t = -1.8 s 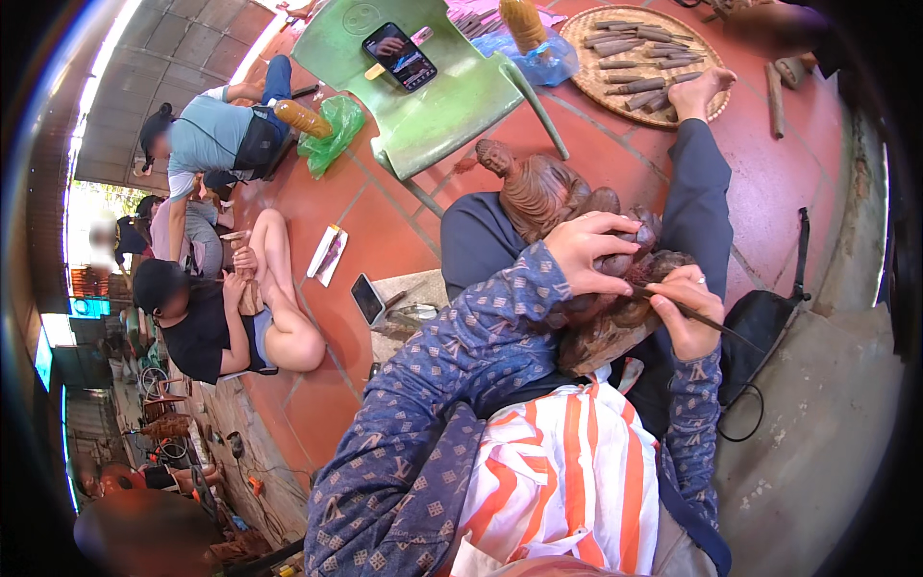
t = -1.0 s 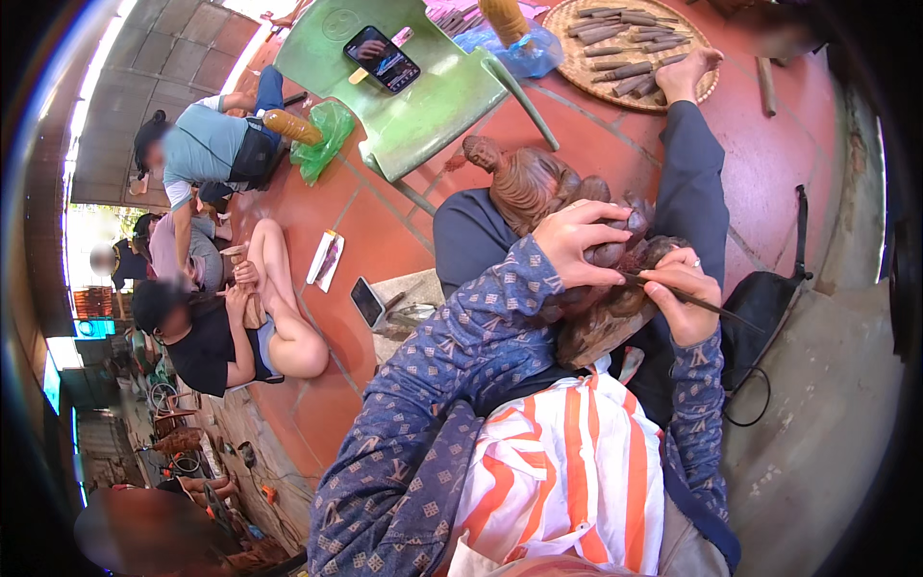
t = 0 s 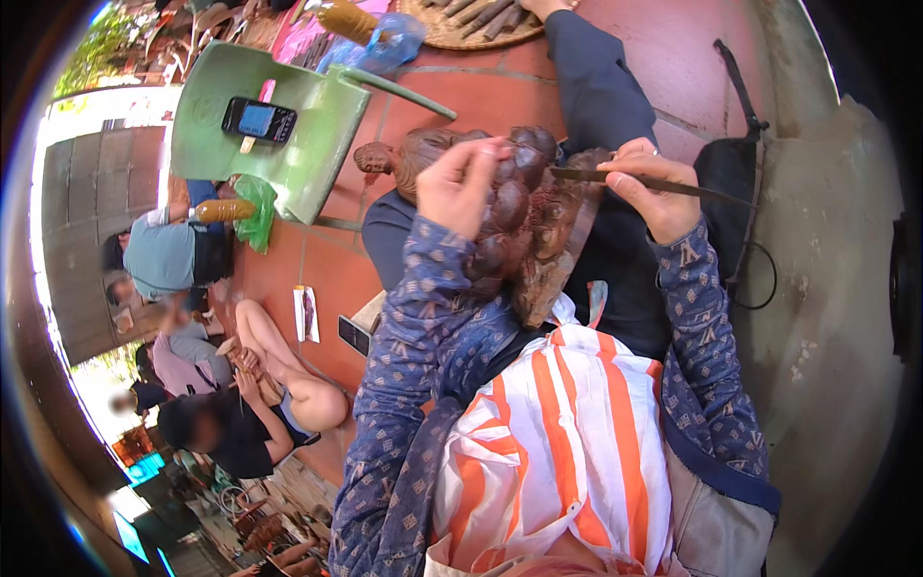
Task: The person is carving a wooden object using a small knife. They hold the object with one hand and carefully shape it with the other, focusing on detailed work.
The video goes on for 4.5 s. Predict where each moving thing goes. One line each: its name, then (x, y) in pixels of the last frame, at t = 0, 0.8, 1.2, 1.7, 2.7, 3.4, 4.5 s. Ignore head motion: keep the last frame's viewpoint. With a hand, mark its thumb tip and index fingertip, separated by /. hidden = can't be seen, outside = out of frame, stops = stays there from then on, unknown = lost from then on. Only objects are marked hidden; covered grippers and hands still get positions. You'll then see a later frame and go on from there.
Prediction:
dark wooden Buddha statue: (498, 202) (492, 202) (491, 198) stops
flat metal carving knife: (652, 183) (649, 216) (601, 245) (622, 232) (633, 214) (625, 225) (625, 221)
left hand: (494, 152)/(500, 140) (484, 187)/(482, 151) (516, 251)/(511, 161) (535, 231)/(519, 165) (539, 220)/(521, 163) (529, 226)/(520, 167) (525, 223)/(509, 152)
right hand: (612, 178)/(605, 166) (591, 208)/(586, 192) (538, 243)/(539, 230) (557, 229)/(554, 217) (568, 217)/(562, 203) (563, 229)/(556, 212) (558, 222)/(553, 209)

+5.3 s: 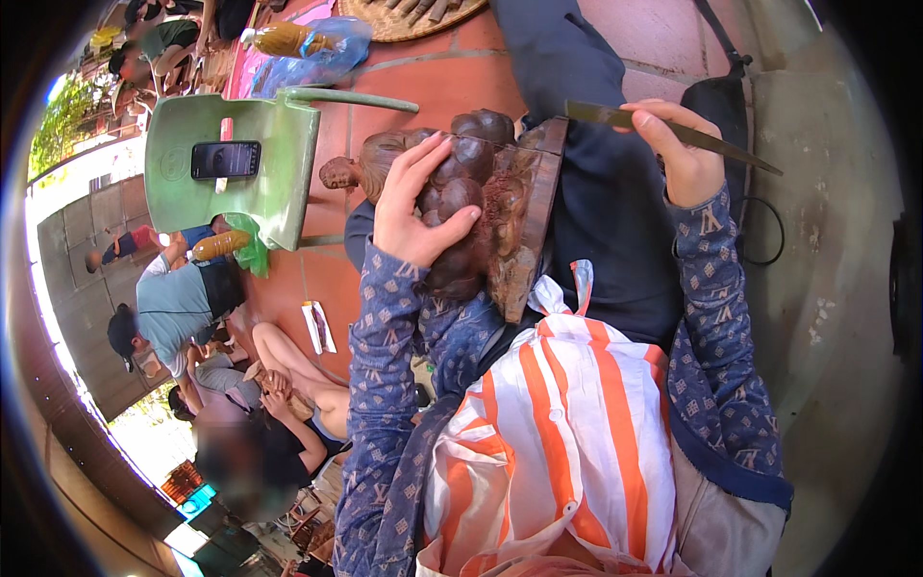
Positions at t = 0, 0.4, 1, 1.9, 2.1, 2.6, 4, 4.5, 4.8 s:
flat metal carving knife: (674, 133) (668, 146) (625, 191) (602, 162) (606, 186) (602, 201) (625, 175) (641, 164) (640, 159)
left hand: (470, 211)/(448, 143) (455, 224)/(422, 156) (461, 235)/(423, 154) (454, 196)/(437, 138) (458, 202)/(439, 139) (525, 209)/(488, 139) (527, 197)/(501, 137) (540, 184)/(506, 138) (538, 178)/(509, 138)
right hand: (634, 119)/(618, 111) (635, 129)/(619, 124) (563, 195)/(553, 179) (540, 166)/(536, 157) (541, 185)/(537, 175) (548, 194)/(539, 186) (587, 166)/(579, 162) (598, 153)/(591, 149) (595, 150)/(589, 145)

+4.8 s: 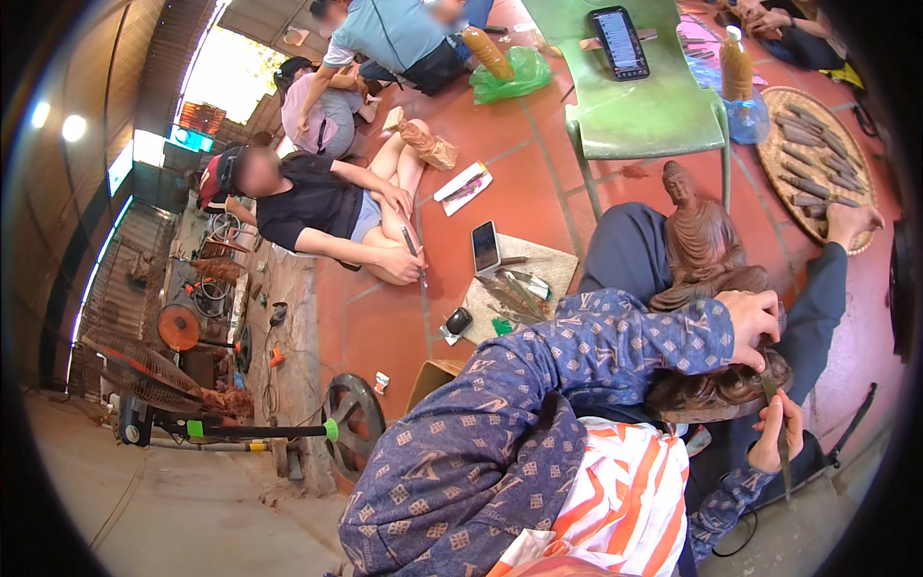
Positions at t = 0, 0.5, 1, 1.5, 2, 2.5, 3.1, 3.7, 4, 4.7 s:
flat metal carving knife: (780, 433) (781, 433) (770, 423) (765, 426) (761, 427) (760, 421) (778, 437) (774, 433) (777, 439) (782, 438)
left hand: (754, 375)/(769, 338) (753, 373)/(773, 331) (746, 365)/(769, 324) (742, 361)/(767, 320) (739, 360)/(765, 322) (737, 360)/(766, 316) (756, 377)/(776, 334) (751, 369)/(774, 330) (757, 376)/(774, 338) (757, 376)/(779, 326)
right hand: (777, 401)/(776, 394) (778, 401)/(777, 395) (772, 394)/(766, 387) (762, 399)/(759, 386) (760, 400)/(757, 385) (761, 397)/(757, 383) (781, 409)/(781, 393) (777, 406)/(776, 390) (781, 408)/(780, 393) (786, 404)/(783, 391)

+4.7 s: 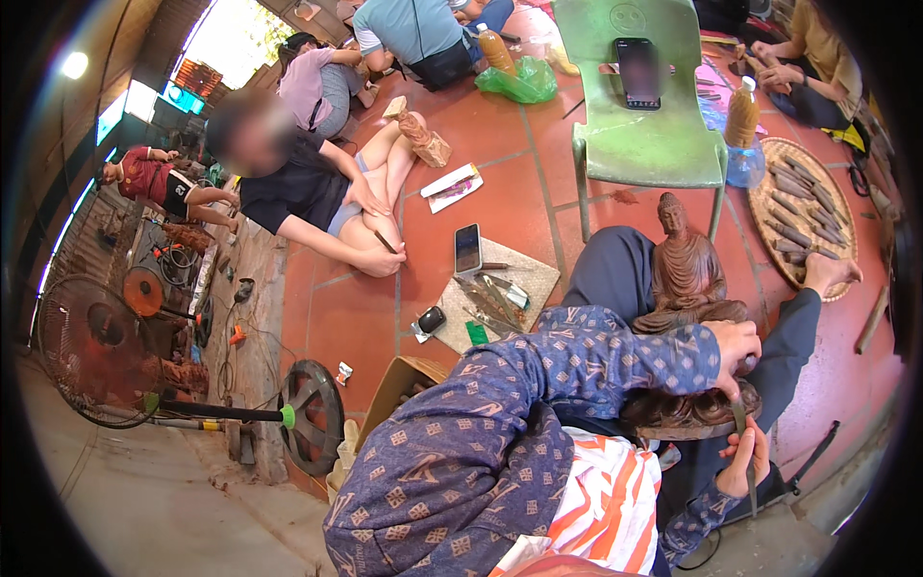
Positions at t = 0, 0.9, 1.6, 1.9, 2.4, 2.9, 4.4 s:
right hand: (753, 428)/(750, 416) (752, 429)/(750, 417) (749, 430)/(748, 415) (748, 433)/(748, 419) (740, 430)/(736, 423) stops

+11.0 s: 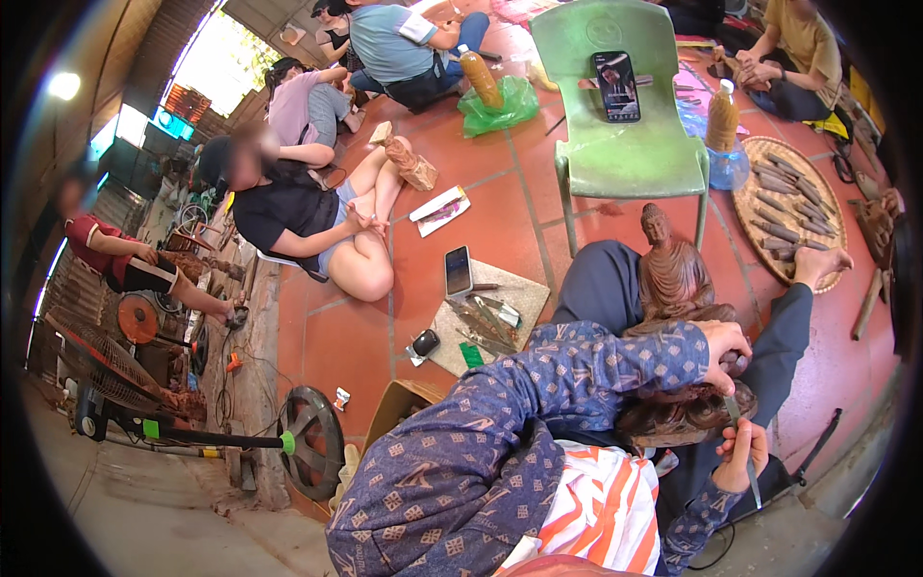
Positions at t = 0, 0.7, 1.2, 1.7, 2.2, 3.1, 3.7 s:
flat metal carving knife: (746, 450) (749, 453) (750, 449) (747, 451) (789, 407) (780, 417) (771, 442)
left hand: (724, 396)/(745, 353) (722, 404)/(742, 361) (724, 394)/(745, 354) (726, 395)/(746, 356) (729, 378)/(745, 362) (722, 382)/(744, 355) (702, 390)/(739, 364)
right hand: (750, 423)/(740, 423) (752, 429)/(743, 430) (752, 424)/(743, 425) (751, 423)/(741, 426) (794, 426)/(786, 419) (790, 424)/(783, 416) (786, 435)/(777, 429)

